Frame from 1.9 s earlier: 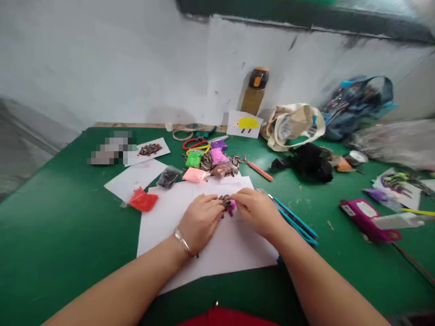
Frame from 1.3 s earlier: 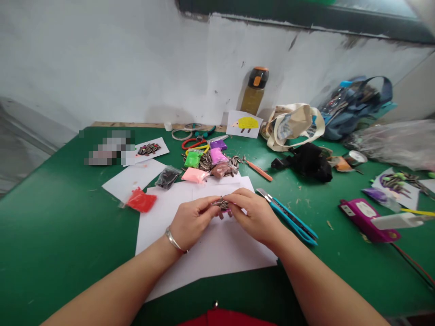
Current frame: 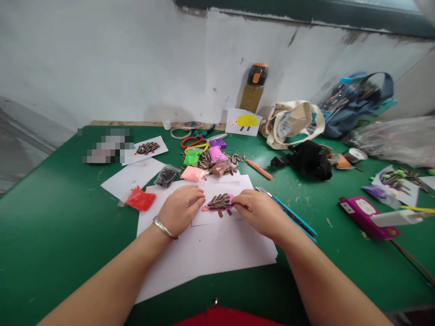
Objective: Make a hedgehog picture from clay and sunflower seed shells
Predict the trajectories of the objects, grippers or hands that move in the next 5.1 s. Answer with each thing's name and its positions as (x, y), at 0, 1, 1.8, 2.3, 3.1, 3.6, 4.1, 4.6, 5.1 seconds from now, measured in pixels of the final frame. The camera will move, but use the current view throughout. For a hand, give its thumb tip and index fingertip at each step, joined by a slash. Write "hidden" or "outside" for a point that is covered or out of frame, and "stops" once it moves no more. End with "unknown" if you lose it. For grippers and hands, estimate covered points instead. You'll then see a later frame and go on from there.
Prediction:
left hand: (204, 198)/(206, 198) (208, 206)/(210, 211) (211, 205)/(213, 208) (212, 206)/(211, 209) (210, 206)/(211, 207) (201, 209)/(205, 212) (205, 217)/(208, 215) (204, 215)/(208, 214) (207, 208)/(205, 217)
right hand: (237, 204)/(230, 207) (236, 205)/(228, 209) (234, 205)/(227, 208) (225, 200)/(219, 205) (219, 200)/(220, 209) (222, 201)/(225, 210) (232, 193)/(230, 198) (234, 192)/(232, 198) (240, 194)/(234, 196)

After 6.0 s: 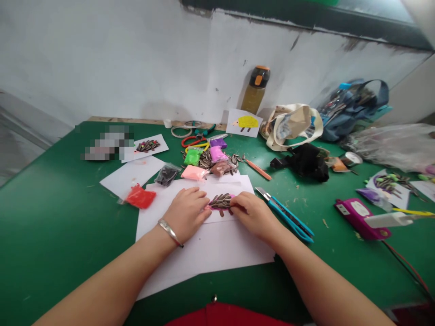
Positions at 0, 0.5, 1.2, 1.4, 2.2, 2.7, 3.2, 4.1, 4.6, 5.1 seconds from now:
left hand: (210, 209)/(210, 210) (210, 209)/(209, 208) (210, 209)/(208, 210) (210, 209)/(209, 210) (212, 210)/(210, 208) (213, 209)/(215, 201) (211, 208)/(215, 201) (211, 212)/(206, 197) (207, 209)/(202, 197) (206, 209)/(202, 197)
right hand: (233, 207)/(229, 209) (231, 207)/(225, 212) (232, 206)/(233, 211) (233, 205)/(233, 211) (232, 204)/(224, 201) (222, 196)/(214, 193) (222, 199)/(214, 202) (237, 192)/(228, 188) (232, 198)/(225, 199) (232, 196)/(222, 195)

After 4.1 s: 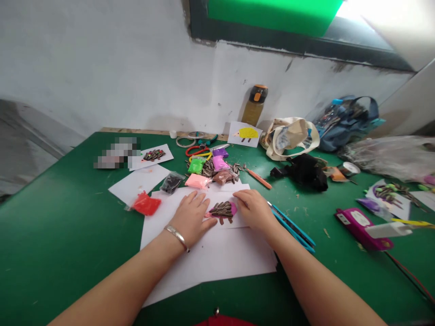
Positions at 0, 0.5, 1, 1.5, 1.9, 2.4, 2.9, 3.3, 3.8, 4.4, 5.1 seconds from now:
left hand: (215, 219)/(210, 205) (210, 217)/(205, 204) (210, 216)/(205, 205) (211, 216)/(206, 207) (211, 216)/(206, 206) (213, 214)/(211, 203) (217, 218)/(218, 207) stops
right hand: (239, 200)/(231, 196) (235, 206)/(229, 207) (235, 204)/(226, 203) (235, 206)/(225, 205) (232, 206)/(224, 205) (231, 205)/(223, 208) (222, 202)/(225, 207) (226, 200)/(226, 205) (229, 199)/(230, 205) (226, 200)/(226, 204) (229, 197)/(229, 202)

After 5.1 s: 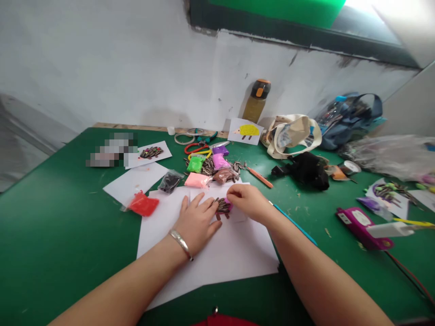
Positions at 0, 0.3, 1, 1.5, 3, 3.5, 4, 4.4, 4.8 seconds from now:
right hand: (230, 197)/(229, 202) (234, 205)/(233, 210) (230, 203)/(228, 207) (232, 207)/(231, 209) (228, 203)/(227, 213) (230, 202)/(229, 209) (229, 202)/(230, 211) (232, 201)/(230, 206) (231, 215)/(230, 217)

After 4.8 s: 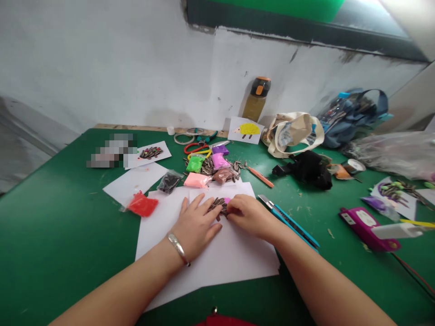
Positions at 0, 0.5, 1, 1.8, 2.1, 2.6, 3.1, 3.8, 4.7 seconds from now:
striped sunflower seed shell: hidden hidden hidden hidden hidden (238, 173) (241, 186) (232, 197) (228, 199)
left hand: (218, 223)/(222, 208) (220, 226)/(224, 211) (220, 226)/(222, 209) (219, 225)/(222, 204) (215, 221)/(217, 201) (214, 225)/(216, 205) stops
right hand: (231, 216)/(230, 217) (231, 211)/(228, 215) (232, 212)/(230, 214) (238, 192)/(231, 189) (243, 175)/(237, 175) (239, 177)/(236, 178) (243, 185)/(242, 184) (237, 196)/(233, 194) (231, 197)/(227, 199)

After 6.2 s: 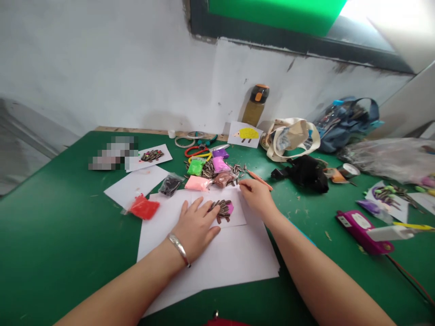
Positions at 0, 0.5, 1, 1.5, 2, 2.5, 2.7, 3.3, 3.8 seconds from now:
striped sunflower seed shell: hidden (237, 178) (233, 201) (229, 203) stops
right hand: (243, 186)/(236, 188) (240, 181)/(236, 181) (237, 199)/(232, 199) (235, 203)/(231, 206) (232, 204)/(229, 210) (234, 202)/(235, 209) (234, 202)/(233, 209) (244, 191)/(239, 194) (243, 183)/(238, 186)

